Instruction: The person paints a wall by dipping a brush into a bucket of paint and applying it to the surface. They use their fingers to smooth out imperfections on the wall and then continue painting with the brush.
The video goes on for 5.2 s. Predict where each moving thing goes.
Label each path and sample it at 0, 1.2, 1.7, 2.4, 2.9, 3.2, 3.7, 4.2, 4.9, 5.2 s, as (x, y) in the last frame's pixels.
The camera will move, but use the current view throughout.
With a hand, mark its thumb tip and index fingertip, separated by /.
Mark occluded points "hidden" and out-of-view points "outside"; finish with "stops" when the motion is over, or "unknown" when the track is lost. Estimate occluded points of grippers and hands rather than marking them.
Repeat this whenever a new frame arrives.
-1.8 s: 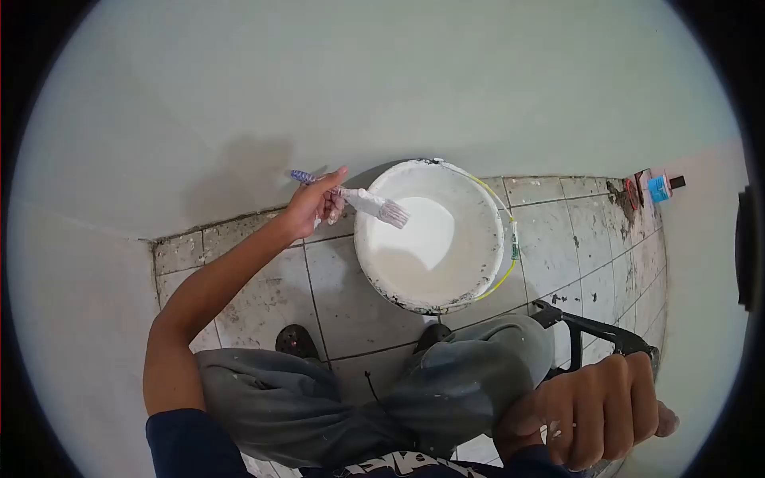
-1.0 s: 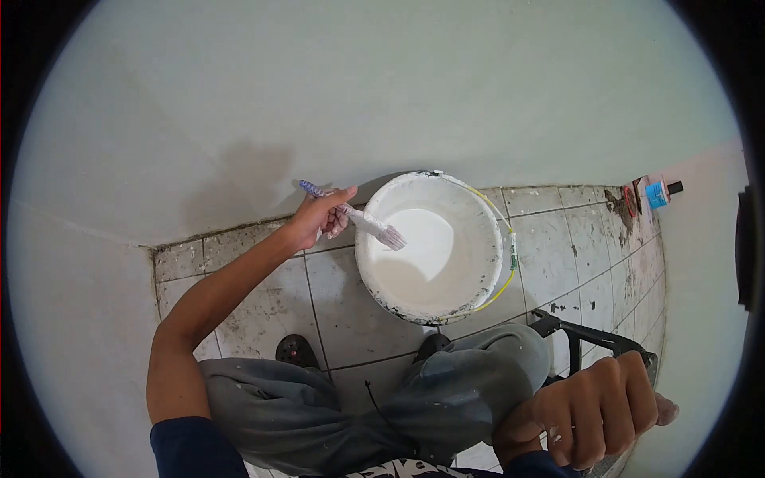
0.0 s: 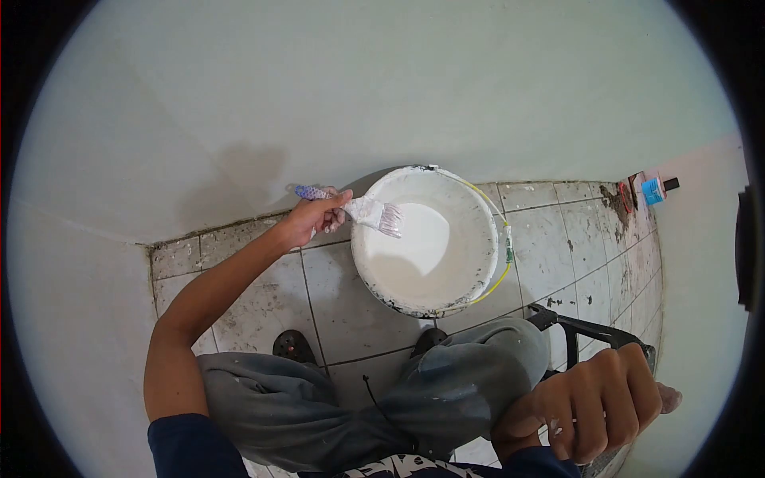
paintbrush with blue-purple handle: (349, 206) (346, 204) (347, 195) (93, 169) hidden hidden hidden hidden hidden hidden
left hand: (349, 193)/(339, 206) (341, 178)/(341, 198) (328, 171)/(335, 192) (78, 168)/(89, 192) unknown
right hand: (687, 385)/(619, 434) (677, 390)/(607, 435) (670, 373)/(586, 411) (368, 177)/(391, 264) (272, 305)/(283, 293) (292, 320)/(295, 313) (313, 318)/(326, 307) (320, 299)/(322, 286) (316, 297)/(320, 286) (300, 299)/(299, 297)

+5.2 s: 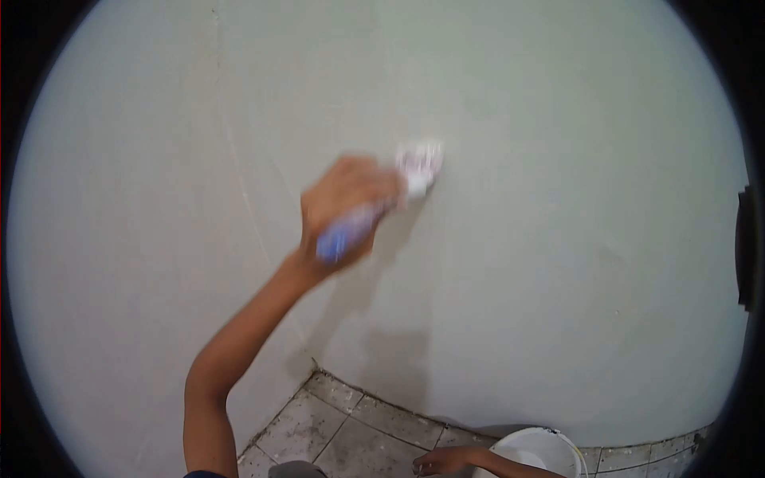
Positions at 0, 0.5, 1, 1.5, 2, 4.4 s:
paintbrush with blue-purple handle: (385, 201) (371, 162) (358, 123) outside outside hidden
left hand: (395, 190)/(394, 193) outside (361, 128)/(364, 116) outside outside unknown
right hand: (417, 472)/(415, 472) (540, 210)/(528, 179) (574, 162)/(568, 137) (571, 157)/(568, 137) (565, 160)/(568, 136) unknown

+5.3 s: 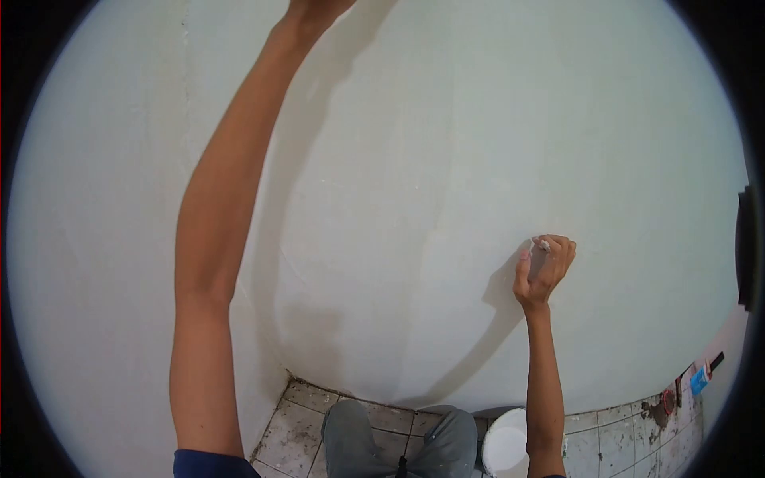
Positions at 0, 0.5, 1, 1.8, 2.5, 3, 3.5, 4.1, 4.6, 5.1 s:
paintbrush with blue-purple handle: hidden (382, 276) (384, 232) (389, 139) (401, 339) (385, 285) (370, 338) (371, 360) (382, 300) outside
left hand: outside (380, 275)/(390, 270) (396, 93)/(404, 85) (400, 137)/(414, 129) (398, 346)/(406, 338) (384, 294)/(395, 287) (366, 341)/(377, 337) (372, 367)/(376, 364) (373, 303)/(392, 295) outside

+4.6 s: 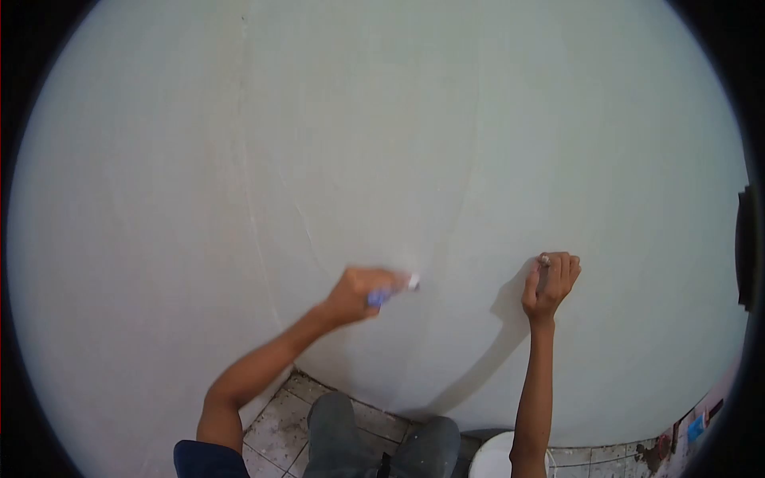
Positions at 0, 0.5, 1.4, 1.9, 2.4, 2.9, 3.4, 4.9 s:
paintbrush with blue-purple handle: (396, 289) outside (425, 138) (460, 17) (428, 170) outside outside (419, 112)
left hand: (387, 292)/(405, 285) outside (411, 133)/(433, 131) (451, 22)/(463, 20) (413, 172)/(433, 172) outside outside (317, 247)/(315, 236)
right hand: (539, 268)/(541, 261) (539, 268)/(543, 260) (539, 269)/(543, 258) (540, 269)/(546, 259) (539, 268)/(545, 256) (541, 269)/(546, 260) (539, 269)/(543, 260) (413, 127)/(412, 104)

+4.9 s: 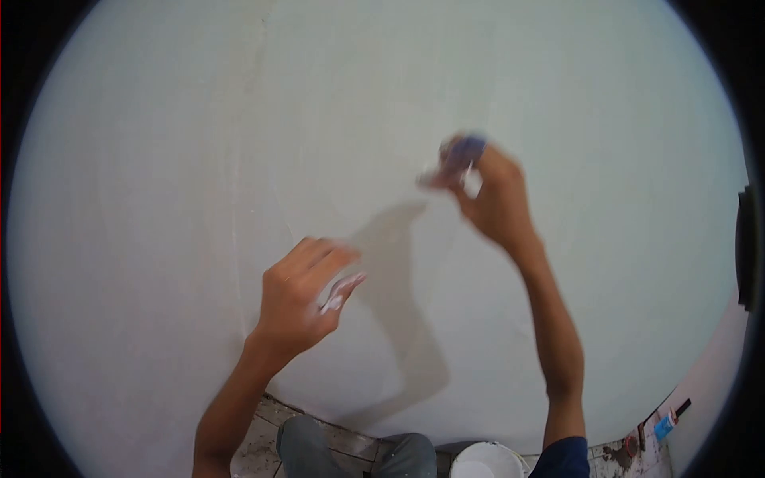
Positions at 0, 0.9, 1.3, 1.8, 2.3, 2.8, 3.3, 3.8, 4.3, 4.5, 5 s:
paintbrush with blue-purple handle: (451, 164) (397, 384) (464, 192) (378, 410) (427, 311) (373, 402) (375, 412) (502, 406) (536, 477) outside (491, 474)
left hand: (350, 274)/(354, 263) (333, 400)/(334, 396) (323, 405)/(325, 400) (331, 427)/(332, 422) (324, 423)/(327, 421) (329, 431)/(330, 427) (333, 435)/(335, 435) (399, 405)/(399, 399) (482, 349)/(484, 347) stops
right hand: (442, 174)/(447, 156) (408, 377)/(398, 372) (447, 209)/(444, 203) (377, 416)/(372, 412) (416, 310)/(412, 308) (372, 406)/(369, 405) (373, 414)/(374, 405) (502, 404)/(508, 403) (537, 475)/(542, 475) outside (488, 472)/(491, 470)

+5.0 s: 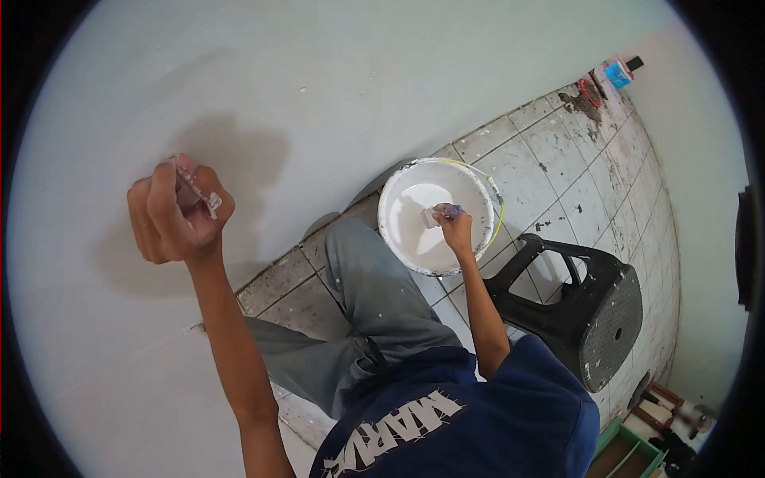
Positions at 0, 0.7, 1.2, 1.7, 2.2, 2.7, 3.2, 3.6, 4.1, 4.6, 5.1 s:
paintbrush with blue-purple handle: (442, 214) (449, 210) (485, 208) (488, 215) (486, 225) (485, 228) (482, 230) (478, 226) (477, 231) stops
left hand: (176, 162)/(170, 159) (177, 161)/(175, 160) (183, 161)/(182, 163) (213, 172)/(216, 172) (296, 290)/(294, 292) (291, 313)/(290, 314) stops
right hand: (436, 215)/(437, 208) (444, 210)/(445, 206) (489, 203)/(489, 203) (498, 211)/(492, 214) (497, 220)/(488, 223) (496, 221)/(487, 225) (492, 224)/(486, 226) (485, 228)/(483, 221) (481, 237)/(486, 228) (476, 234)/(483, 226) (469, 233)/(475, 227)

